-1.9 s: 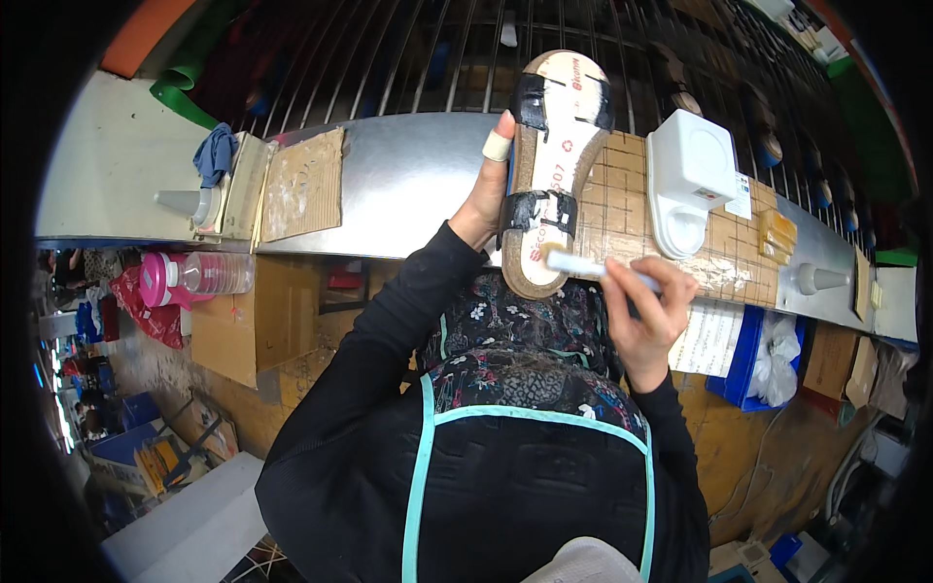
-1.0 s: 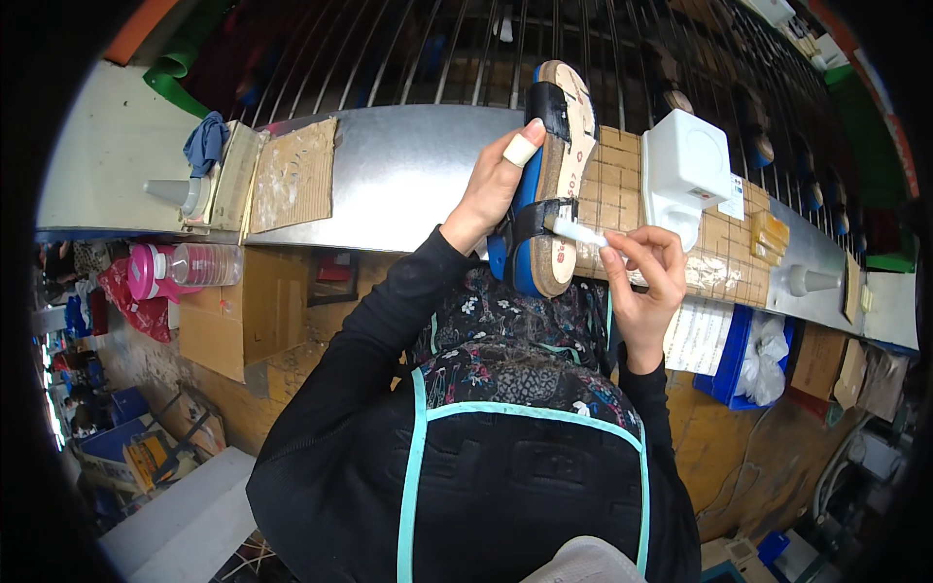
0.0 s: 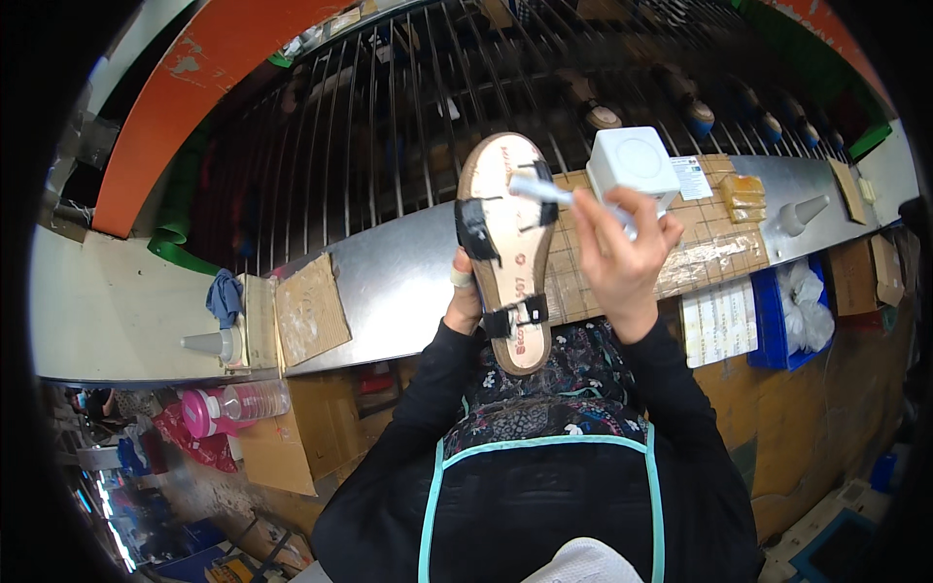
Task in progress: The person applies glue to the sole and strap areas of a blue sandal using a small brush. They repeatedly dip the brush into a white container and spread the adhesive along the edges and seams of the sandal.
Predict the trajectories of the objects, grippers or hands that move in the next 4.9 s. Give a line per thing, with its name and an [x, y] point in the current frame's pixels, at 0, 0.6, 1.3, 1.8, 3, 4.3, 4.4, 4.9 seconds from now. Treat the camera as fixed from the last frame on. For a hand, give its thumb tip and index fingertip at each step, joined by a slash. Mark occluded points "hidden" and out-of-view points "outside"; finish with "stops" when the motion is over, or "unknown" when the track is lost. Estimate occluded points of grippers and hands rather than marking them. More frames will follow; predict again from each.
blue sandal with black straps: [507, 251] [463, 248] [428, 216] [486, 252] [493, 254] [504, 262] [506, 266] [505, 258]
small white glue brush: [561, 197] [607, 264] [612, 265] [605, 231] [569, 235] [590, 208] stops
left hand: [449, 250]/[509, 217] [450, 233]/[508, 211] [356, 252]/[438, 174] [496, 241]/[475, 232] [508, 245]/[505, 241] [525, 261]/[503, 248] [525, 262]/[505, 248] [530, 256]/[506, 239]
right hand: [579, 211]/[581, 193] [618, 251]/[601, 268] [623, 252]/[607, 271] [611, 251]/[613, 235] [580, 260]/[589, 237] [597, 235]/[604, 213] [599, 222]/[606, 201] [599, 222]/[603, 199]

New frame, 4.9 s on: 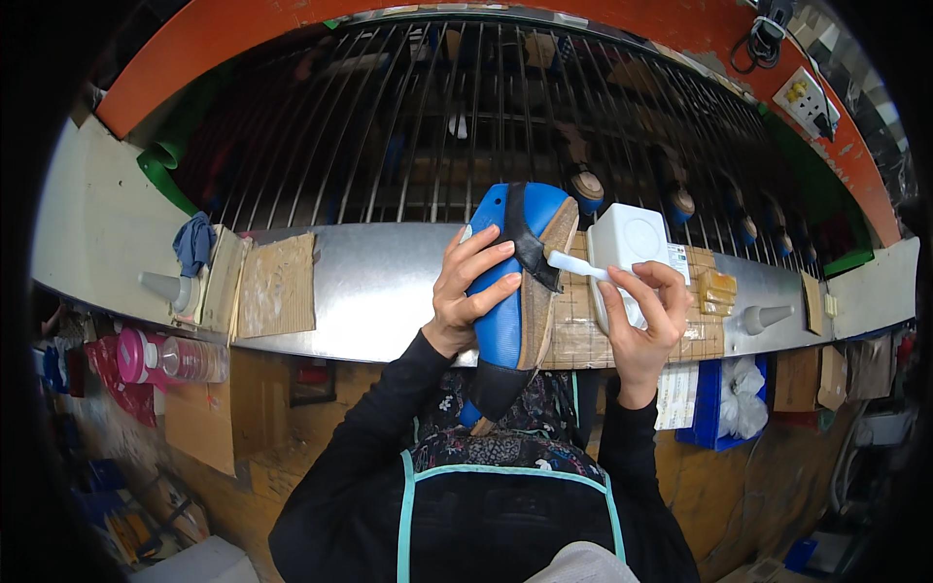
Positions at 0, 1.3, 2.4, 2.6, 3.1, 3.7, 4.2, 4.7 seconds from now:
blue sandal with black straps: [516, 299] [487, 291] [343, 147] stops
small white glue brush: [592, 271] [653, 300] [555, 312] [588, 224] [716, 197] [643, 165] [596, 149] [567, 141]
blue sandal with black straps: [582, 175] [582, 175] [582, 175] [582, 175] [582, 175] [582, 175] [582, 175] [562, 185]
blue sandal with black straps: [676, 189] [676, 189] [676, 189] [676, 189] [676, 189] [662, 172] hidden hidden
left hand: [528, 300]/[520, 281] [512, 274]/[488, 225] [316, 166]/[340, 162] [327, 186]/[332, 192] [436, 199]/[429, 181] [434, 201]/[423, 185] [447, 205]/[433, 184] [469, 190]/[460, 177]
right hand: [600, 288]/[613, 270] [643, 314]/[643, 298] [568, 303]/[548, 314] [574, 231]/[567, 245] [709, 190]/[704, 188] [671, 150]/[663, 149] [584, 167]/[579, 147] [559, 170]/[553, 143]

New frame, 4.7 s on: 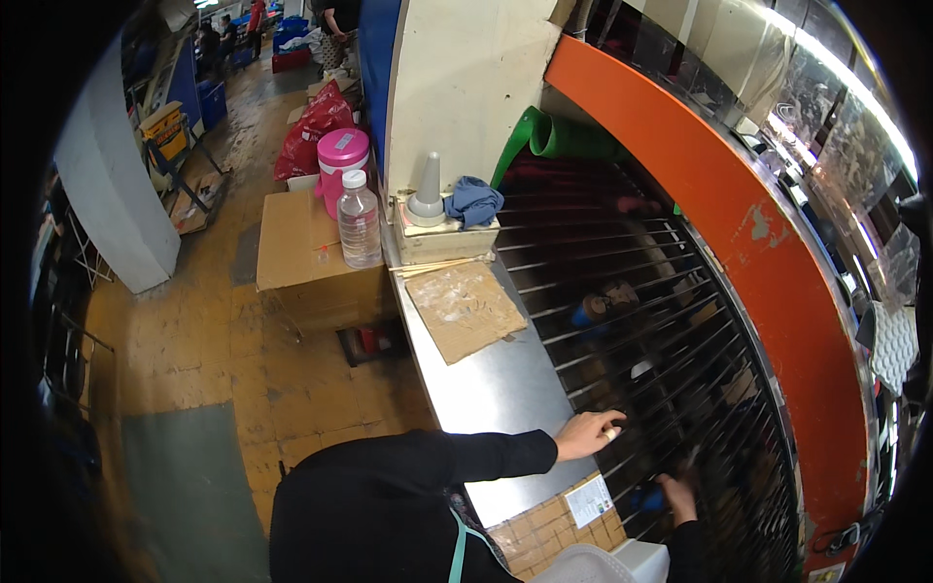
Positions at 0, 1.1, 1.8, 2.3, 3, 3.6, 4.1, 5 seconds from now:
small white glue brush: [685, 469] outside outside outside [592, 562] [642, 560] [621, 571] [620, 577]
blue sandal with black straps: [653, 493] [570, 527] [576, 476] [583, 562] [588, 549] [590, 548] [594, 554] [594, 560]
left hand: [616, 431]/[621, 417] [486, 522]/[575, 444] [520, 496]/[574, 422] [566, 529]/[586, 520] [574, 533]/[592, 520] [567, 539]/[585, 530] [571, 542]/[589, 535] [573, 540]/[591, 542]
right hand: [659, 479]/[677, 460] outside outside outside [583, 569]/[599, 565] [629, 568]/[645, 566] [612, 578]/[628, 576] outside

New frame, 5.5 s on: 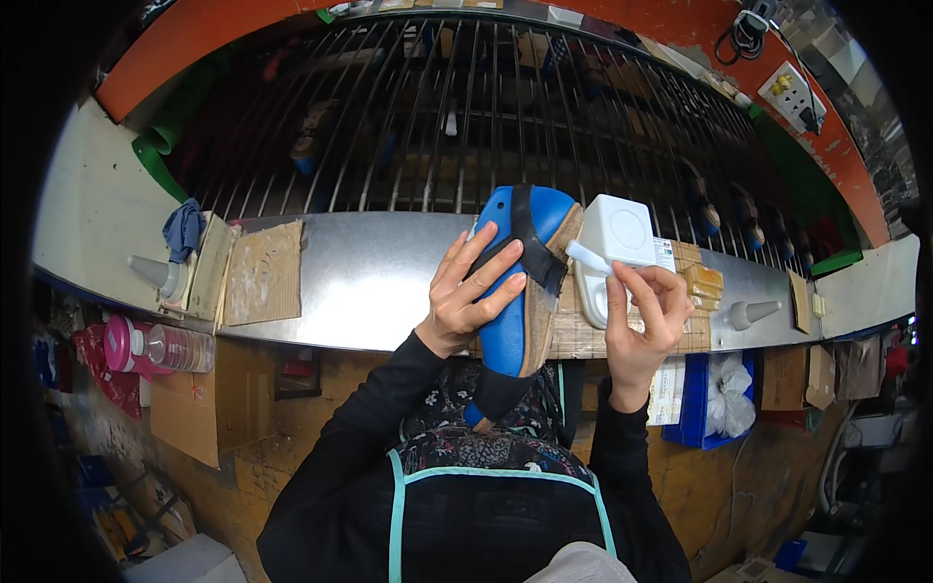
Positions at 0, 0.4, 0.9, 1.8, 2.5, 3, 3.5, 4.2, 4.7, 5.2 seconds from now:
small white glue brush: [601, 264] [589, 274] [586, 282] [585, 282] [573, 288] [548, 300] [544, 282] [541, 275] [543, 292] [543, 303]
blue sandal with black straps: [521, 297] [522, 298] [523, 299] [523, 298] [506, 291] [494, 289] [489, 292] [487, 291] [486, 288] [482, 276]
right hand: [607, 280]/[616, 264] [598, 289]/[605, 271] [598, 296]/[605, 277] [600, 294]/[604, 278] [577, 299]/[578, 284] [556, 316]/[561, 299] [555, 306]/[564, 286] [553, 292]/[560, 274] [555, 303]/[557, 287] [549, 312]/[552, 296]

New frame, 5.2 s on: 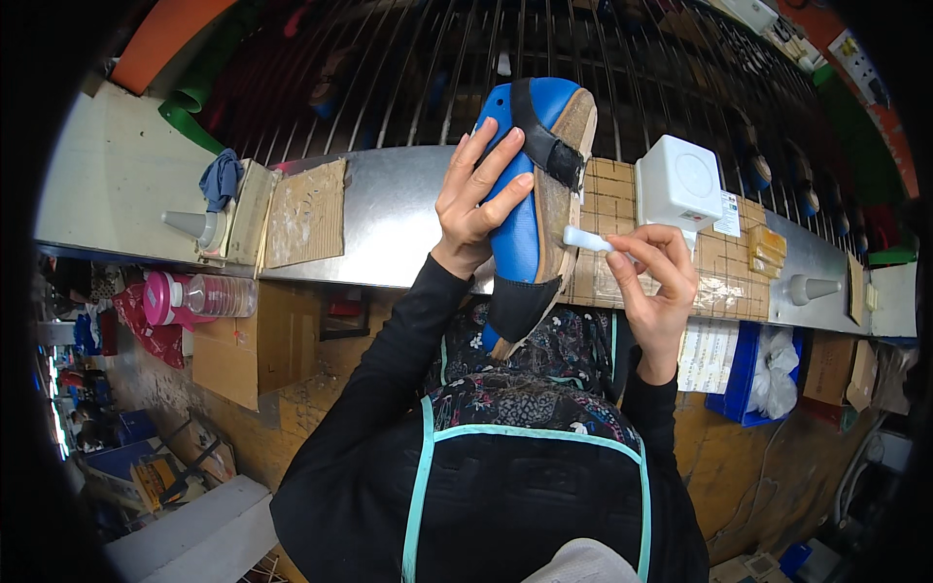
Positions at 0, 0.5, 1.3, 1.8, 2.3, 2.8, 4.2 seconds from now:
small white glue brush: [601, 245] [594, 260] [596, 250] [592, 266] [602, 235] [593, 253] [604, 248]
blue sandal with black straps: [535, 211] [527, 205] [519, 194] [530, 197] [528, 194] [530, 186] [524, 175]
left hand: [540, 195]/[532, 180] [532, 187]/[519, 168] [522, 176]/[503, 160] [549, 184]/[511, 151] [548, 183]/[516, 150] [537, 165]/[513, 133] [518, 162]/[508, 126]
right hand: [607, 256]/[611, 238] [597, 268]/[601, 251] [606, 258]/[609, 240] [598, 282]/[598, 264] [608, 250]/[614, 232] [602, 265]/[606, 246] [610, 266]/[614, 249]

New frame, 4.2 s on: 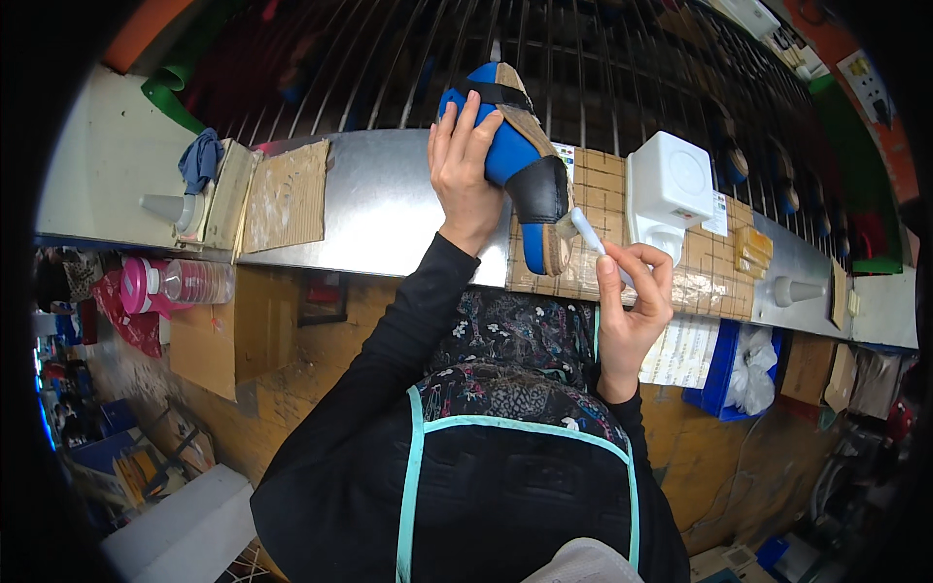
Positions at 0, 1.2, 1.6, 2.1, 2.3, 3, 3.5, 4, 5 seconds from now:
small white glue brush: [595, 242] [613, 207] [618, 205] [635, 202] [638, 198] [618, 252] [610, 273] [648, 272] [667, 271]
blue sandal with black straps: [515, 163] [567, 184] [573, 208] [577, 231] [582, 233] [573, 266] [567, 279] [520, 267] [483, 217]
left hand: [509, 150]/[502, 112] [539, 204]/[546, 154] [538, 275]/[560, 232] [542, 299]/[569, 254] [544, 305]/[572, 260] [540, 343]/[576, 302] [537, 354]/[575, 320] [509, 325]/[542, 257] [433, 173]/[495, 185]
right hand: [600, 260]/[606, 243] [614, 222]/[619, 203] [622, 215]/[626, 196] [639, 215]/[643, 197] [643, 213]/[645, 196] [621, 258]/[623, 241] [614, 269]/[613, 253] [653, 278]/[655, 269] [675, 273]/[669, 277]

